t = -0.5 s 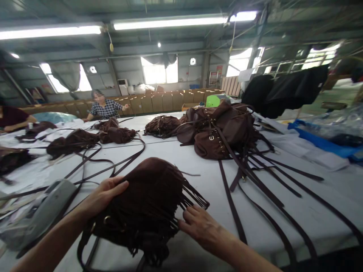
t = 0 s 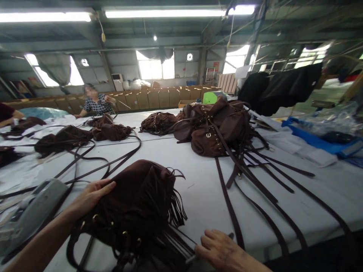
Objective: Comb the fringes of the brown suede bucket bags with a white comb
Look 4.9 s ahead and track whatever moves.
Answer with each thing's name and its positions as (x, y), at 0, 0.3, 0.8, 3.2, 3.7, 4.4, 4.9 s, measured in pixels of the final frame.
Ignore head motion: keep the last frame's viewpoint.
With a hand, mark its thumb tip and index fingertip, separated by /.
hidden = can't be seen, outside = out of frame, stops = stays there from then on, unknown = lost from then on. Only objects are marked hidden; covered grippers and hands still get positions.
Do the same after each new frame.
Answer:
brown suede fringed bucket bag: (136, 208) (139, 205) (145, 214) hidden (161, 205) (172, 216) (164, 221)
white comb: (193, 258) (198, 241) (184, 189) (179, 138) (165, 154) (200, 166) (202, 192)
left hand: (120, 182)/(125, 182) (121, 187)/(127, 185) (120, 217)/(122, 195) unknown
right hand: (213, 257)/(201, 259) (211, 237)/(205, 240) (187, 197)/(182, 190) (185, 149)/(179, 132) (172, 164)/(165, 151) (204, 172)/(199, 162) (205, 199)/(199, 187)

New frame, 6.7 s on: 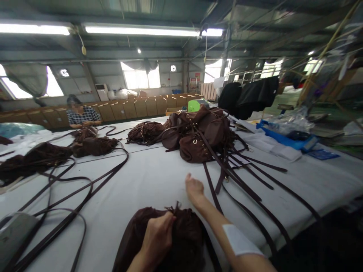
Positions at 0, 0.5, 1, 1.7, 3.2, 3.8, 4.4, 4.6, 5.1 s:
brown suede fringed bucket bag: (164, 242) (163, 244) (161, 252) (152, 243) (156, 250) (151, 246) (158, 255) (156, 259) (155, 250)
white comb: (188, 177) (171, 196) (186, 210) hidden (180, 210) (175, 198) (190, 191) (178, 235) (186, 194)
left hand: (167, 211)/(168, 221) (155, 194)/(156, 187) (153, 220)/(156, 219) (172, 211)/(174, 220) (145, 210)/(149, 213) (175, 210)/(181, 217) (157, 208)/(163, 214) (158, 210)/(163, 214) (177, 208)/(179, 203)
right hand: (187, 185)/(183, 171) (185, 214)/(173, 196) (192, 216)/(185, 208) unknown

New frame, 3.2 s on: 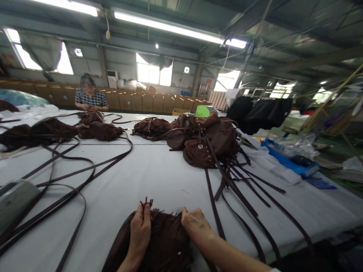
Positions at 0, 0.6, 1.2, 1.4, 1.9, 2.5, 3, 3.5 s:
brown suede fringed bucket bag: (156, 243) (149, 239) (156, 248) (154, 252) (153, 243) (138, 251) (136, 254) (134, 249)
white comb: (180, 210) (177, 198) (194, 193) (176, 233) (189, 195) (198, 176) (165, 220) (174, 200)
left hand: (150, 204)/(152, 207) (176, 209)/(181, 216) (160, 203)/(164, 211) (161, 206)/(164, 211) (180, 208)/(180, 203) (165, 215)/(166, 226) (145, 201)/(146, 209) (154, 204)/(155, 204)
right hand: (186, 220)/(182, 213) (187, 205)/(181, 196) (206, 208)/(195, 193) (193, 243)/(182, 225) (202, 209)/(193, 197) (207, 188)/(202, 178) (179, 234)/(167, 220) (188, 211)/(177, 199)

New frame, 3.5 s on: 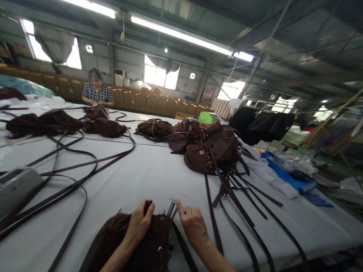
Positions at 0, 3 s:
brown suede fringed bucket bag: (133, 246) (127, 229)
white comb: (174, 201) (156, 261)
left hand: (155, 203)/(155, 204) (141, 188)/(143, 186)
right hand: (187, 213)/(177, 201) (169, 261)/(158, 255)

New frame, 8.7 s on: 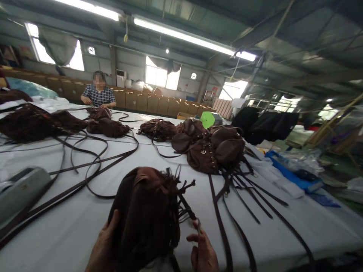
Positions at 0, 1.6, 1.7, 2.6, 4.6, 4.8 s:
brown suede fringed bucket bag: (145, 215) (152, 221) (153, 222) (154, 196) (149, 187) (142, 182)
white comb: (198, 227) hidden hidden hidden hidden (174, 254)
left hand: (118, 212)/(128, 214) (152, 189)/(150, 191) (156, 189)/(154, 191) (156, 166)/(155, 168) (138, 156)/(152, 155) (133, 152)/(150, 153)

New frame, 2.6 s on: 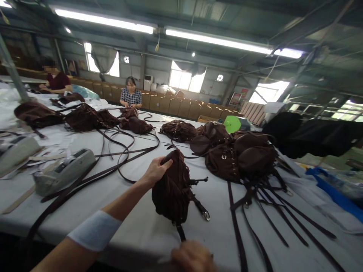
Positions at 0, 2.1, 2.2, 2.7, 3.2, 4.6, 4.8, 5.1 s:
brown suede fringed bucket bag: (172, 187) (168, 178) (162, 173) (168, 190) (150, 205) (149, 211) (152, 211) (157, 216)
white comb: hidden hidden (186, 241) (188, 216) (201, 228) hidden (167, 222) (155, 191)
left hand: (175, 161)/(174, 163) (161, 151)/(172, 151) (157, 146)/(171, 149) (154, 161)/(162, 158) (139, 180)/(143, 180) (135, 189)/(132, 189) (139, 188)/(139, 187) (144, 191)/(147, 188)

